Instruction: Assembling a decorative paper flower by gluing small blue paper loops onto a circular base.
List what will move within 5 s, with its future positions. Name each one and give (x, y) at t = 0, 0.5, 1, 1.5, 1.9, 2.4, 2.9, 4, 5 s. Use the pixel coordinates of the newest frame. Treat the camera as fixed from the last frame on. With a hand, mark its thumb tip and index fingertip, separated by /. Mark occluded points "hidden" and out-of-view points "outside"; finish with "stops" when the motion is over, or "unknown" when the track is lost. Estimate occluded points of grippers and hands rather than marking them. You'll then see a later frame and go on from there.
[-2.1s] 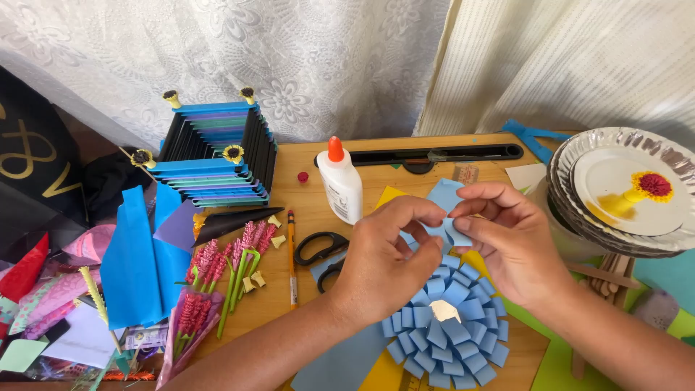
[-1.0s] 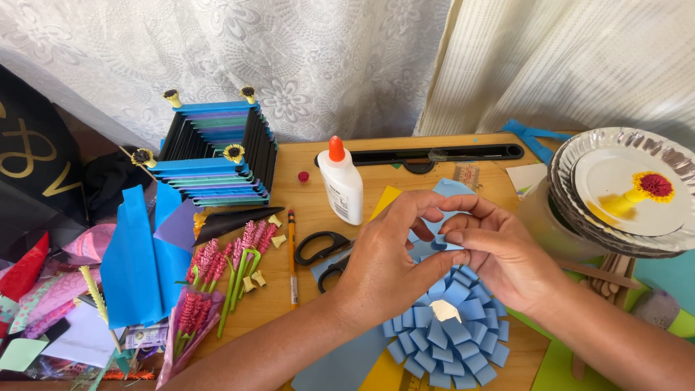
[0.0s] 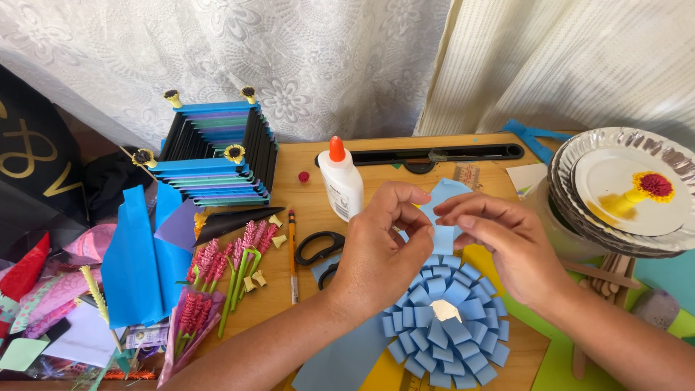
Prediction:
white Elmer's glue bottle: (342, 184) (342, 184) (340, 174) (376, 144) (354, 126) (403, 166) (384, 171) (417, 227) (422, 230)
blue paper flower: (445, 321) (445, 321) (445, 321) (445, 321) (445, 321) (445, 321) (431, 318) stops
small blue paper loop: (444, 239) (465, 209) (464, 204) (463, 216) (486, 252) (531, 356) outside hidden hidden
left hand: (426, 230)/(427, 203) (405, 191)/(346, 128) (365, 201)/(329, 149) (382, 187)/(357, 164) (357, 163)/(323, 124) (381, 177)/(379, 163) (384, 191)/(370, 183) (435, 255)/(429, 212) (437, 262)/(436, 220)
right hand: (465, 223)/(450, 226) (473, 200)/(468, 204) (473, 195)/(469, 200) (470, 205)/(470, 213) (485, 233)/(479, 249) (514, 337)/(543, 348) (521, 385)/(546, 389) outside/(475, 375) outside/(492, 388)

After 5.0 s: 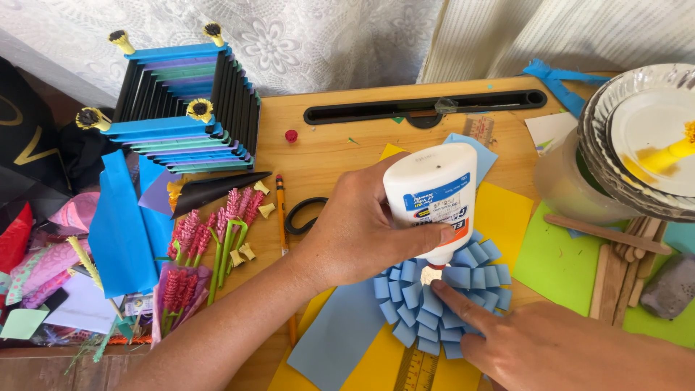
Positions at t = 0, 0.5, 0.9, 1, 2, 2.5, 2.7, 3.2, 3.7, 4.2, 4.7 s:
white Elmer's glue bottle: (434, 199) (437, 201) (426, 189) (391, 158) (338, 122) (346, 131) stops
blue paper flower: (442, 290) (442, 290) (442, 290) (442, 290) (442, 290) (442, 290) (442, 290) (442, 290) (442, 290) (433, 291) (455, 253)
small blue paper loop: hidden hidden hidden hidden (470, 216) (472, 205) (480, 183) (482, 161) (458, 164) (443, 188) (450, 211)
left hand: (450, 234)/(449, 184) (457, 237)/(444, 203) (446, 226)/(445, 173) (420, 197)/(411, 154) (351, 149)/(338, 152) (389, 171)/(387, 173) (483, 207)/(475, 207) (479, 183)/(458, 161) (454, 173)/(444, 157) (424, 186)/(452, 161) (439, 205)/(455, 198)
right hand: (479, 365)/(499, 356) (479, 358)/(501, 352) (481, 365)/(484, 346) (480, 362)/(500, 356) (476, 201)/(461, 208) (479, 195)/(468, 197) (493, 174)/(489, 171) (506, 170)/(500, 158) (485, 204)/(470, 165) (455, 270)/(442, 206) (465, 207)/(456, 187)

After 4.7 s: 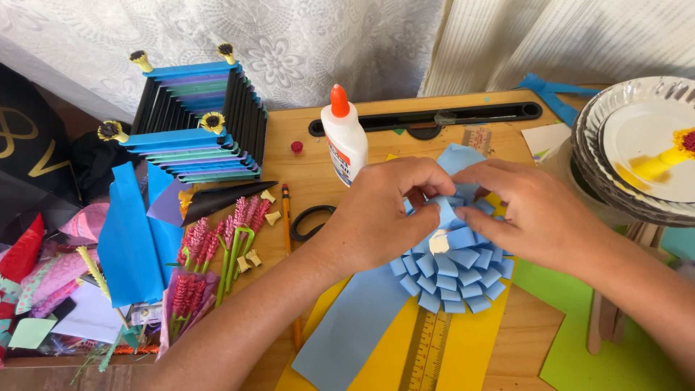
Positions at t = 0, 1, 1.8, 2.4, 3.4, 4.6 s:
small blue paper loop: (445, 213) (445, 235) (448, 235) hidden hidden hidden
left hand: (434, 208)/(449, 200) (434, 231)/(449, 223) (431, 227)/(442, 228) (433, 227)/(442, 233) (436, 231)/(436, 236) (419, 241)/(424, 254)
right hand: (461, 210)/(452, 192) (464, 245)/(449, 191) (461, 232)/(445, 182) (461, 226)/(442, 196) (459, 248)/(440, 171) (455, 249)/(436, 169)

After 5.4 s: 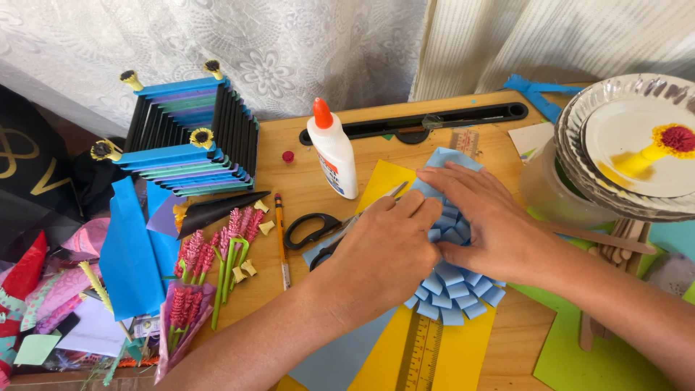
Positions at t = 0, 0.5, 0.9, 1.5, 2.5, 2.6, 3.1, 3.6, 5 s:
left hand: (418, 250)/(411, 266) (418, 249)/(412, 269) (416, 251)/(412, 270) (415, 251)/(410, 268) (401, 221)/(403, 229) (386, 229)/(403, 234) (408, 255)/(415, 267) (413, 256)/(418, 268) (415, 257)/(417, 266)
right hand: (442, 253)/(422, 175) (444, 252)/(421, 179) (448, 244)/(428, 173) (444, 254)/(419, 179) (454, 191)/(459, 198) (454, 198)/(462, 198) (479, 259)/(459, 211) (469, 271)/(438, 203) (453, 283)/(429, 208)

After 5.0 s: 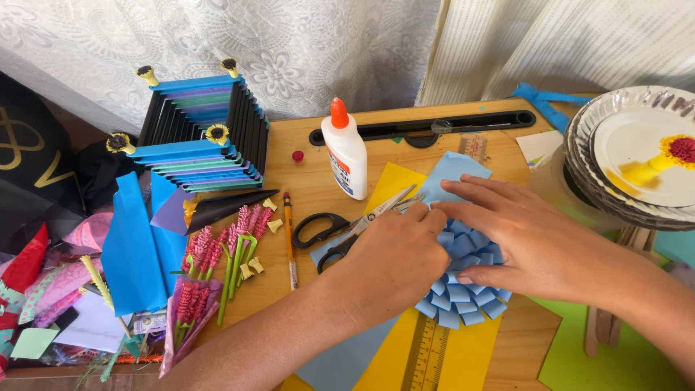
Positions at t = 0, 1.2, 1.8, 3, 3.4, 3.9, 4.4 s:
blue paper flower: (455, 267) (455, 267) (462, 270) (464, 277) (463, 283) (470, 313) (470, 313)
left hand: (422, 258)/(424, 267) (416, 242)/(426, 242) (413, 217)/(412, 219) (442, 206)/(426, 209) (397, 212)/(424, 196) (401, 212)/(404, 220) (407, 209)/(427, 203)
right hand: (460, 285)/(438, 209) (478, 225)/(443, 204) (499, 214)/(477, 193) (489, 217)/(464, 197) (465, 224)/(437, 210) (472, 211)/(455, 196) (469, 208)/(451, 194)

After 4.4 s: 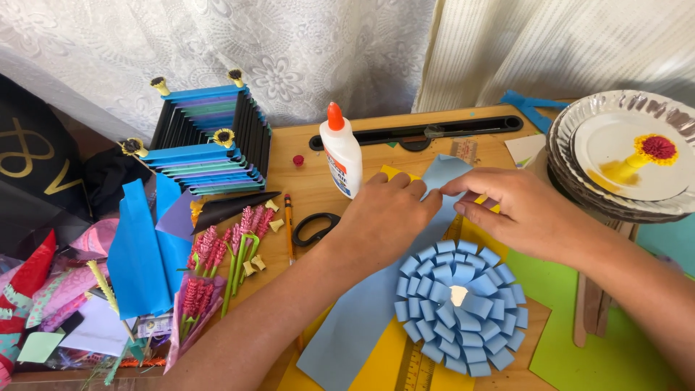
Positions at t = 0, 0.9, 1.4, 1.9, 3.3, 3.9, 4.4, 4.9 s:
small blue paper strip: hidden (438, 203) (445, 199) (438, 196) (432, 200) (432, 200) (436, 202) (460, 212)
left hand: (402, 210)/(421, 205) (416, 201)/(423, 204) (433, 206)/(444, 186) (436, 223)/(433, 189) (433, 291)/(412, 268) (425, 307)/(407, 275) (453, 267)/(425, 254) (421, 222)/(466, 202)
right hand: (460, 208)/(443, 195) (449, 218)/(435, 193) (450, 199)/(448, 191) (474, 190)/(457, 188) (507, 312)/(449, 195) (513, 316)/(447, 202) (470, 263)/(447, 200) (475, 209)/(470, 185)

